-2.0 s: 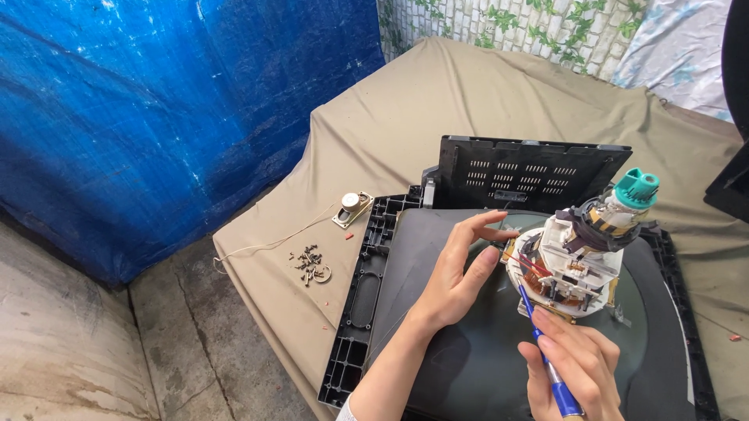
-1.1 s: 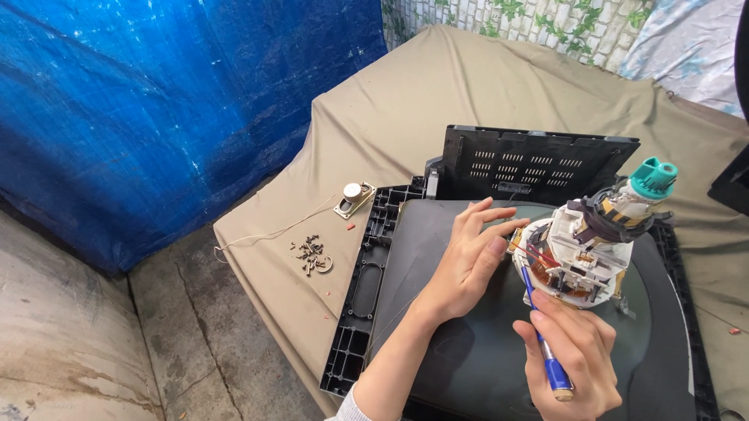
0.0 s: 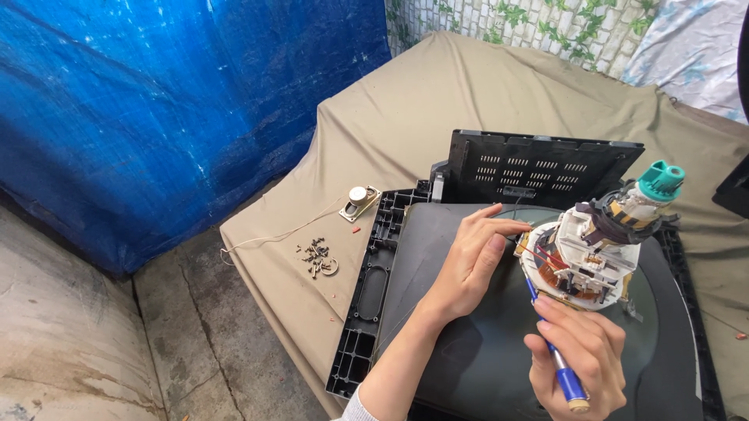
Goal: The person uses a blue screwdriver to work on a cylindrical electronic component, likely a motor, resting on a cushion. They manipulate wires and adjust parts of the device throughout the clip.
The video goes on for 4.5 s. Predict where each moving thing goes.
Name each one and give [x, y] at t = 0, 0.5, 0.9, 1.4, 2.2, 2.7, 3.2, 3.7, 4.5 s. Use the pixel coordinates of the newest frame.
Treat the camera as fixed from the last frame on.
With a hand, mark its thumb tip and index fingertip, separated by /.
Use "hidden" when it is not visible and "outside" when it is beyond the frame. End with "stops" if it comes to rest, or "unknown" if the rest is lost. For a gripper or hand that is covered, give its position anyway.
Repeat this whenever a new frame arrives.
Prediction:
blue screwdriver: [549, 339] [691, 367] [686, 319] [676, 309] [676, 287] [662, 269] [644, 249] outside [632, 378]
white deflection yoke with copper coils: [586, 258] [586, 256] [579, 260] [585, 254] [581, 258] [575, 252] [572, 251] [587, 255] [581, 257]
left hand: [501, 240]/[525, 231] [506, 239]/[528, 227] [513, 216]/[545, 212] [555, 191]/[597, 185] [494, 192]/[548, 190] [496, 191]/[552, 184] [491, 195]/[530, 199] [490, 197]/[534, 193] [493, 206]/[535, 205]
right hand: [524, 329]/[544, 328] [690, 348]/[686, 342] [626, 301]/[648, 269] [611, 297]/[634, 263] [630, 267]/[634, 253] [615, 250]/[622, 247] [614, 252]/[609, 241] outside/[730, 262] [600, 336]/[610, 344]

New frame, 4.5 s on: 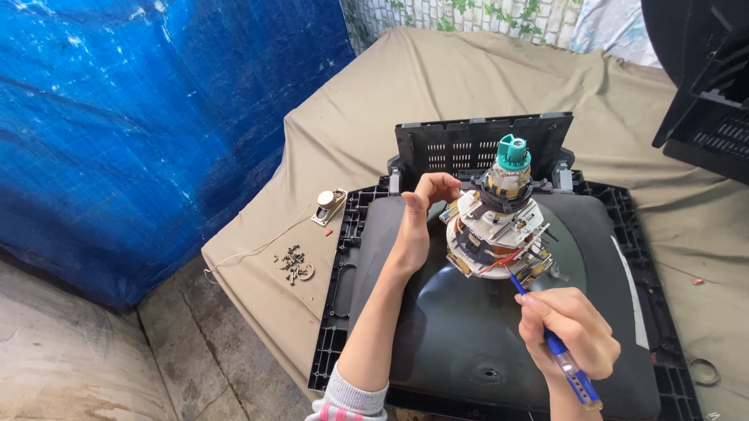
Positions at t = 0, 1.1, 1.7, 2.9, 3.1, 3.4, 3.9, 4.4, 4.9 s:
blue screwdriver: [550, 336] [550, 335] [549, 337] [543, 339] [539, 342] [531, 334] stops
right hand: [522, 301]/[529, 308] [524, 300]/[529, 303] [524, 311]/[524, 311] [520, 316]/[519, 314] [520, 318]/[521, 313] [515, 306]/[515, 302] [515, 309]/[512, 303] [513, 305]/[511, 301] [513, 303]/[513, 300]

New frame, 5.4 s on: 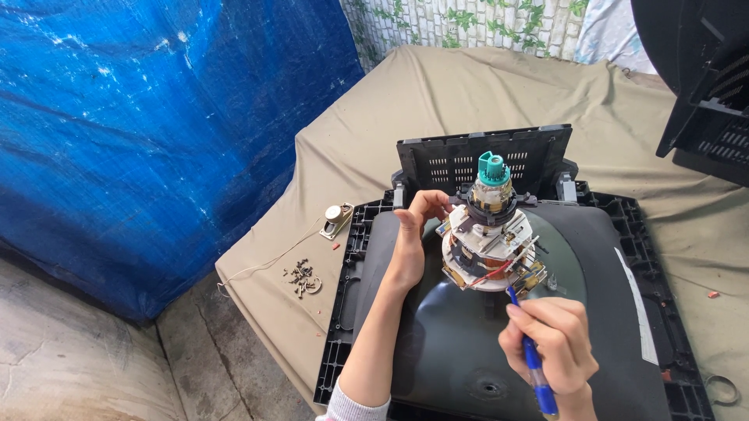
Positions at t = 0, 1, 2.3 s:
blue screwdriver: [529, 347] [528, 352] [612, 335]
right hand: [514, 316]/[512, 315] [513, 317]/[513, 317] [607, 312]/[613, 308]

